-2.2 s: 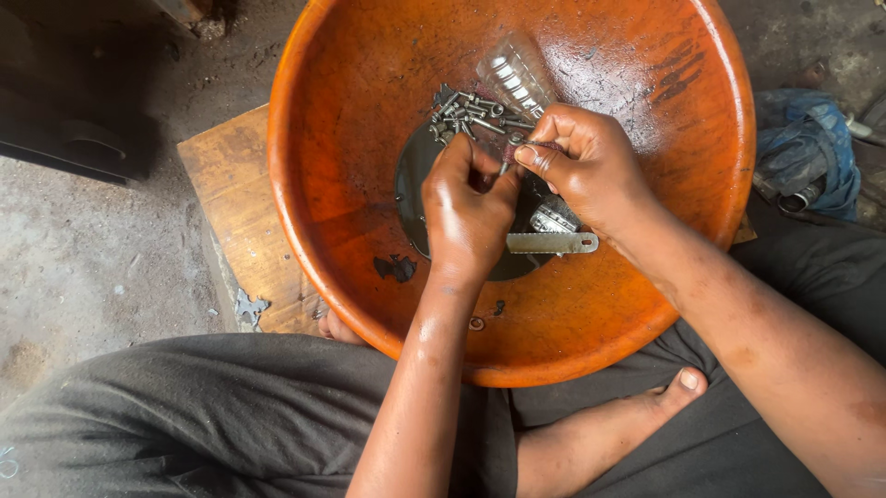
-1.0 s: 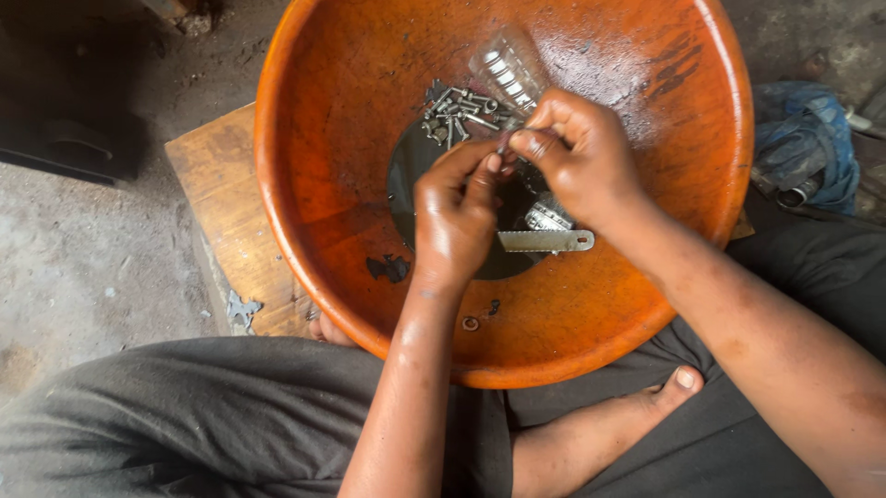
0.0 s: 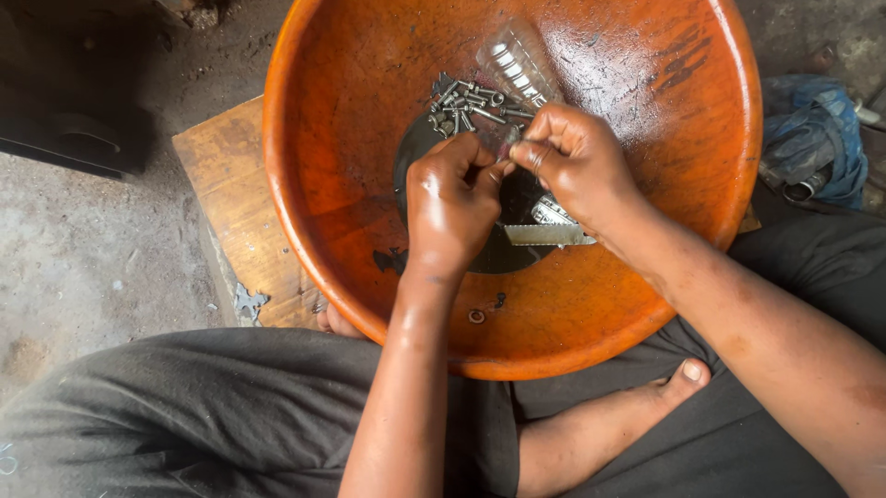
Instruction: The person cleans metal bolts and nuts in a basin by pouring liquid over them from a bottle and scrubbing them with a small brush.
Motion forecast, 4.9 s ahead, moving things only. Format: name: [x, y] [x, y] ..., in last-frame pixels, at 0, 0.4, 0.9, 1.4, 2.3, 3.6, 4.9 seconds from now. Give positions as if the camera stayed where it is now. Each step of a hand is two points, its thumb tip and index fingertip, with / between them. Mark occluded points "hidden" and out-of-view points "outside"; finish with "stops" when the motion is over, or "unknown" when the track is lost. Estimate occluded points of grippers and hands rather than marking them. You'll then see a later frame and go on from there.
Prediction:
left hand: [507, 165]/[484, 174] [511, 161]/[498, 134] [509, 166]/[483, 175] [509, 167]/[492, 169] [506, 156]/[486, 158] [497, 168]/[487, 139] [507, 163]/[499, 159]

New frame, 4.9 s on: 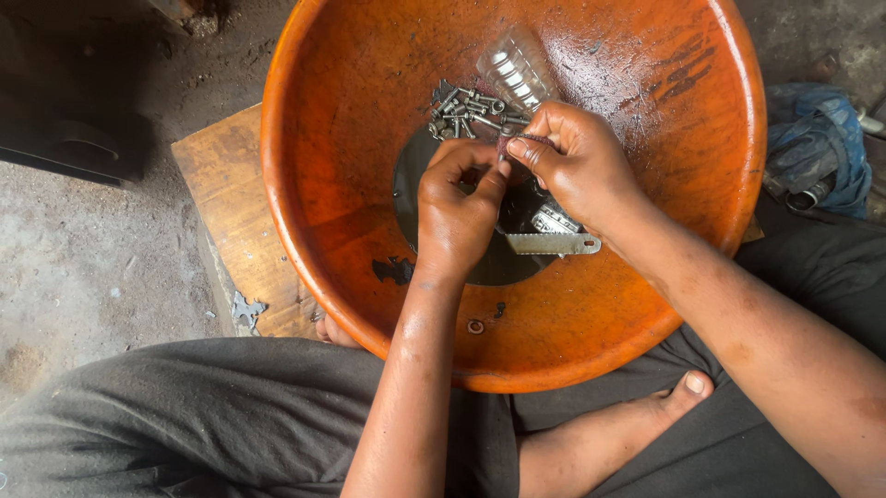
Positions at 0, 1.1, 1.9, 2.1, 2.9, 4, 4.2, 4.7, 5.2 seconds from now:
left hand: [509, 168]/[501, 163] [506, 167]/[495, 145] [500, 163]/[481, 159] [502, 167]/[509, 161] [508, 164]/[495, 164] [499, 179]/[482, 155] [496, 162]/[502, 156] [499, 174]/[468, 150] [504, 163]/[504, 152]

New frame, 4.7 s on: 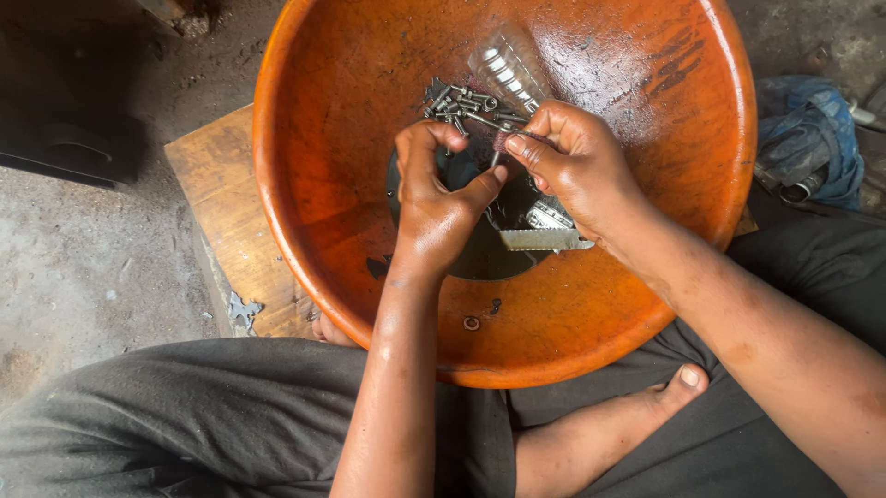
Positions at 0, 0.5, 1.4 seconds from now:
left hand: [492, 176]/[459, 153] [495, 165]/[495, 155] [504, 169]/[476, 159]

